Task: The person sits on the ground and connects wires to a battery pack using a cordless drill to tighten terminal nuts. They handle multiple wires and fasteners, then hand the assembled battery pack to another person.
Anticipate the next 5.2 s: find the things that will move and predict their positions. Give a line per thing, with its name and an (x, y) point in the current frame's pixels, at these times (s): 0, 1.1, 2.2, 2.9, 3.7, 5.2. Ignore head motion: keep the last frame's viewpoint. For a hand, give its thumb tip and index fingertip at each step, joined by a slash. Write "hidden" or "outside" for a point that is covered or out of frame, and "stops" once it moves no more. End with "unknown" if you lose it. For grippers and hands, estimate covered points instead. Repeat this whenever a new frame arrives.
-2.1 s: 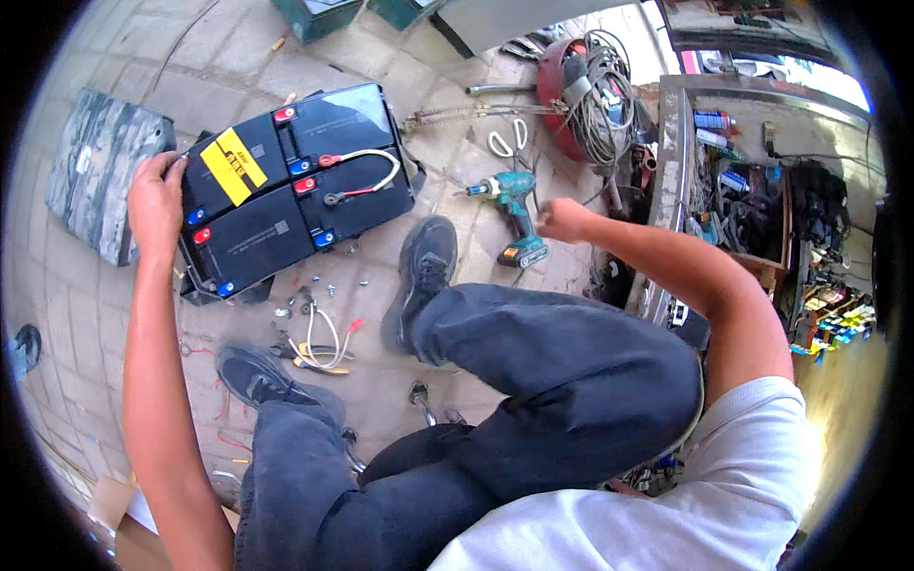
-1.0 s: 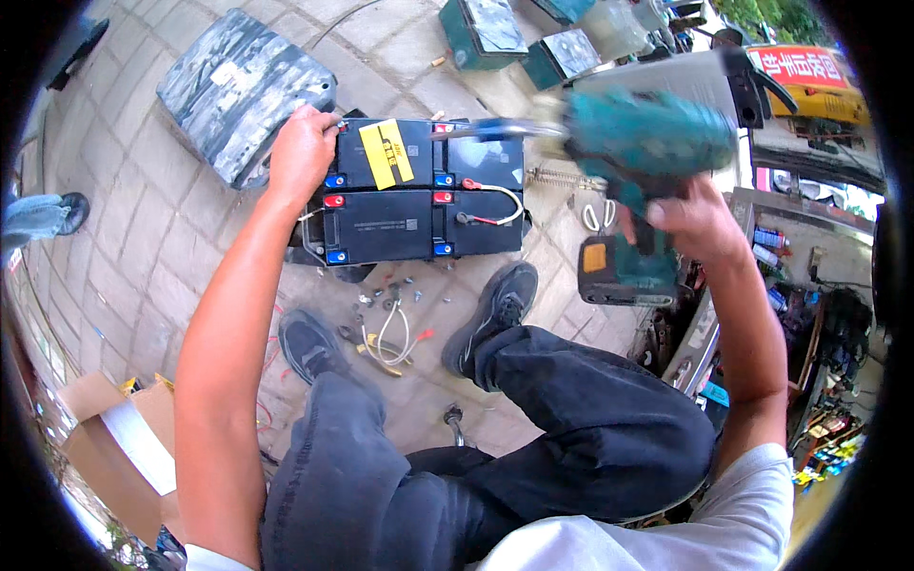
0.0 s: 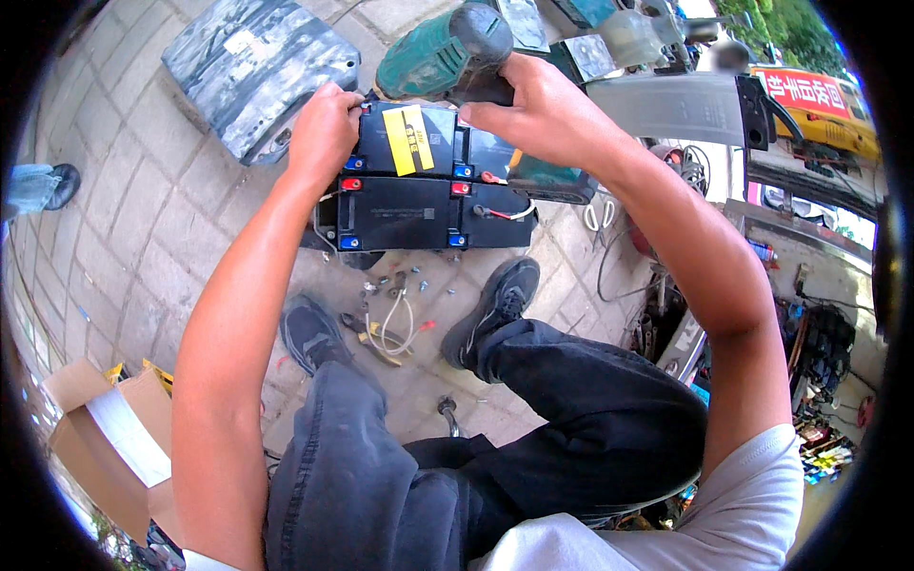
teal cordless drill: (471, 79) (432, 63) (419, 62) (519, 262) (420, 354) (420, 354)
white battery lead with dark end: (326, 197) (326, 197) (326, 197) (326, 197) (326, 197) (312, 162)
left hand: (356, 108)/(358, 98) (351, 115)/(350, 105) (349, 115)/(347, 106) (278, 209)/(275, 217) (336, 266)/(329, 269) (319, 181)/(322, 173)
right hand: (476, 114)/(486, 93) (434, 97)/(450, 80) (432, 90)/(452, 91) (527, 306)/(531, 285) (447, 292)/(449, 285) (332, 177)/(328, 182)

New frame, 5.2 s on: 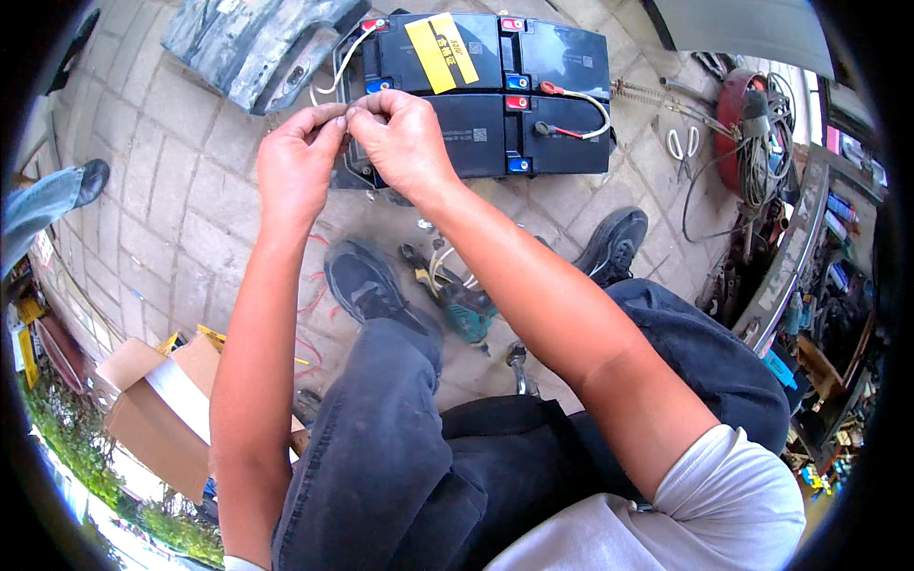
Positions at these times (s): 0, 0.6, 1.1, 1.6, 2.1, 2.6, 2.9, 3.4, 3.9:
left hand: (342, 119)/(346, 110) (337, 114)/(343, 104) (337, 115)/(338, 112) (329, 119)/(331, 118) (320, 119)/(328, 116) (311, 133)/(306, 129) (312, 135)/(305, 133) (318, 122)/(312, 124) (318, 112)/(329, 108)
right hand: (354, 112)/(353, 118) (349, 106)/(342, 113) (347, 116)/(355, 106) (335, 118)/(337, 126) (386, 139)/(372, 133) (326, 132)/(323, 138) (325, 136)/(329, 132) (326, 121)/(328, 136) (361, 125)/(352, 123)

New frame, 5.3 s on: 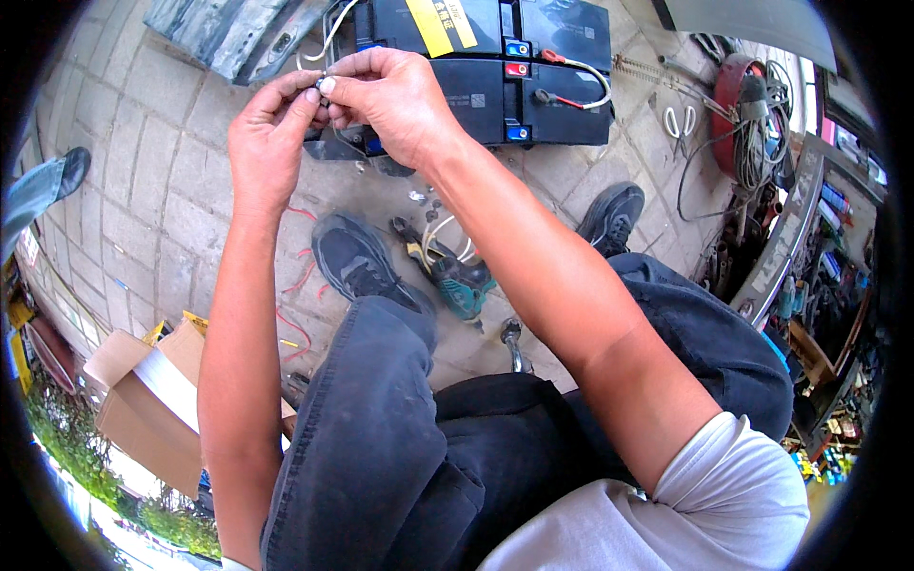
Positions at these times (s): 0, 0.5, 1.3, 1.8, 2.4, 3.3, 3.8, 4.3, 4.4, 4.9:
teal cordless drill: (464, 288) (464, 288) (464, 288) (464, 288) (464, 288) (464, 288) (464, 288) (464, 288) (497, 294) (590, 383)
white battery lead with dark end: (303, 67) (302, 65) (300, 74) (300, 67) (298, 69) (302, 68) (306, 86) (305, 89) (309, 97) (314, 103)
small silver terminal screw: (321, 86) (329, 84) (322, 94) (315, 84) (316, 85) (330, 91) (341, 111) (360, 120) (371, 131) (381, 139)
left hand: (312, 92)/(318, 75) (320, 96)/(319, 80) (321, 100)/(321, 86) (306, 92)/(310, 78) (312, 91)/(316, 84) (322, 97)/(327, 90) (337, 124)/(338, 109) (344, 125)/(346, 114) (356, 132)/(357, 123) (365, 144)/(367, 134)
right hand: (326, 82)/(327, 78) (335, 87)/(334, 80) (333, 94)/(324, 84) (328, 90)/(320, 78) (330, 89)/(337, 79) (350, 100)/(350, 86) (391, 188)/(405, 169) (491, 274)/(476, 255) (494, 276)/(482, 261) (573, 325)/(562, 273)

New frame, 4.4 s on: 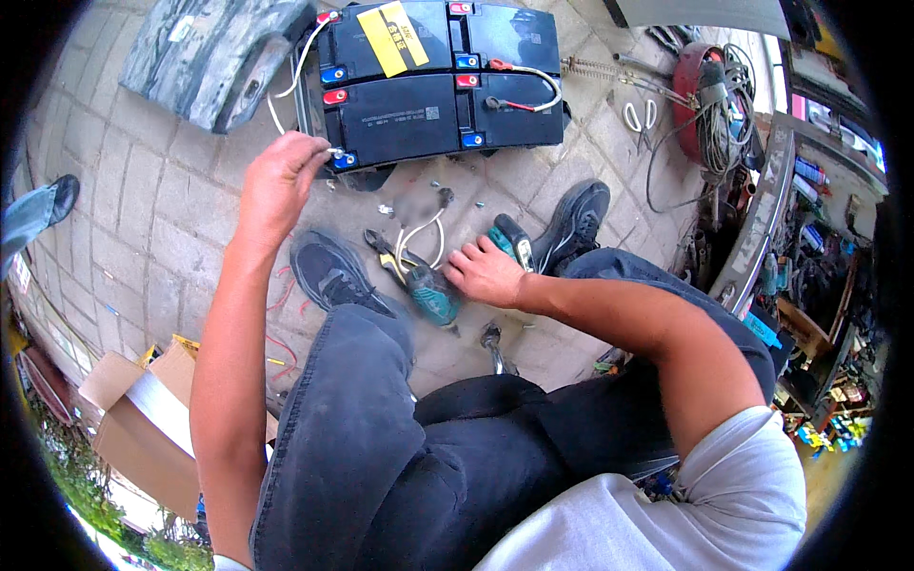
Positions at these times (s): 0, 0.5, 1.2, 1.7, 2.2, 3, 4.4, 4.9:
teal cordless drill: (451, 284) (468, 297) (378, 290) (326, 259) (329, 248) (341, 211) (351, 209) (395, 243)
white battery lead with dark end: (278, 123) (282, 129) (282, 133) (280, 133) (282, 136) (280, 137) (289, 145) (287, 140)
left hand: (322, 153)/(322, 145) (331, 163)/(332, 154) (334, 163)/(335, 154) (336, 162)/(336, 154) (340, 162)/(338, 154) (343, 163)/(336, 155) (356, 165)/(339, 161) (341, 178)/(330, 158)
right hand: (466, 282)/(453, 268) (539, 315)/(523, 267) (500, 286)/(489, 234) (465, 252)/(466, 211) (456, 235)/(456, 197) (445, 212)/(446, 184) (436, 197)/(443, 172) (485, 206)/(472, 172)

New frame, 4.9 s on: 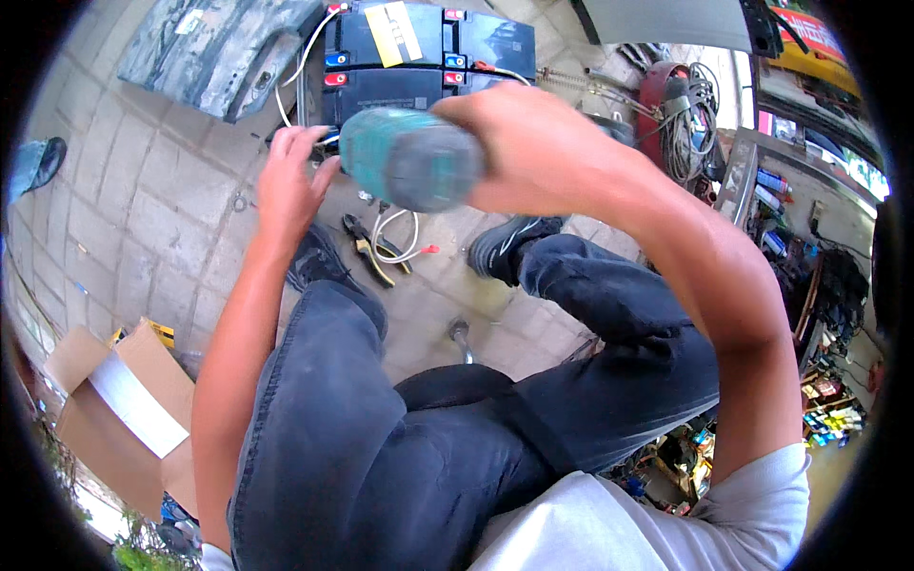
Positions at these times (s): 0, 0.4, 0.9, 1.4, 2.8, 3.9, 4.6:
teal cordless drill: (414, 160) (622, 181) (570, 177) (597, 157) (586, 195) stops
white jumper wire with black ends: (377, 246) (375, 252) (408, 277) (430, 154) (403, 150) stops
left hand: (329, 158)/(320, 138) (379, 226)/(369, 219) (372, 232)/(368, 230) (432, 92)/(409, 96) (414, 157)/(414, 156) (294, 129)/(294, 122) (285, 122)/(279, 113)
right hand: (473, 171)/(461, 144) (638, 216)/(631, 195) (581, 209)/(569, 187) (590, 192)/(580, 159) (583, 228)/(574, 195) (579, 218)/(573, 193) (575, 228)/(572, 205)

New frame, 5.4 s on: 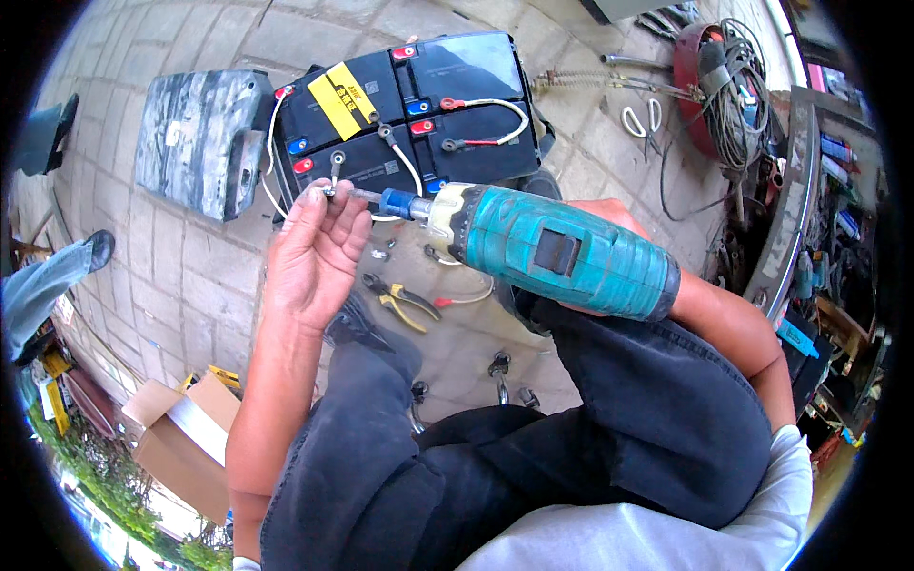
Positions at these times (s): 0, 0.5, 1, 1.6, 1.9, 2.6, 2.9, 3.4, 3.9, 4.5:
teal cordless drill: (554, 254) (563, 228) (565, 203) (491, 139) (470, 114) (331, 149) (321, 136) (302, 134) (293, 132) (291, 145)
white jumper wire with black ends: (411, 178) (411, 178) (411, 178) (400, 211) (403, 217) (344, 210) (349, 208) (336, 213) (357, 182) (358, 186)
small silver terminal screw: (330, 190) (343, 194) (363, 173) hidden hidden hidden hidden hidden hidden hidden
left hand: (307, 198)/(324, 184) (321, 199)/(336, 190) (360, 171)/(366, 165) (368, 160)/(381, 128) (388, 155)/(389, 133) (319, 171)/(305, 161) (325, 169)/(310, 158) (347, 216)/(327, 196) (395, 177)/(380, 171) (390, 178)/(377, 172)
right hand: (554, 291)/(528, 240) (550, 280)/(530, 244) (553, 259)/(535, 222) (504, 180)/(473, 132) (495, 159)/(490, 136) (363, 188)/(380, 161) (360, 172)/(367, 140) (339, 161)/(365, 138) (332, 161)/(362, 134) (339, 171)/(363, 144)

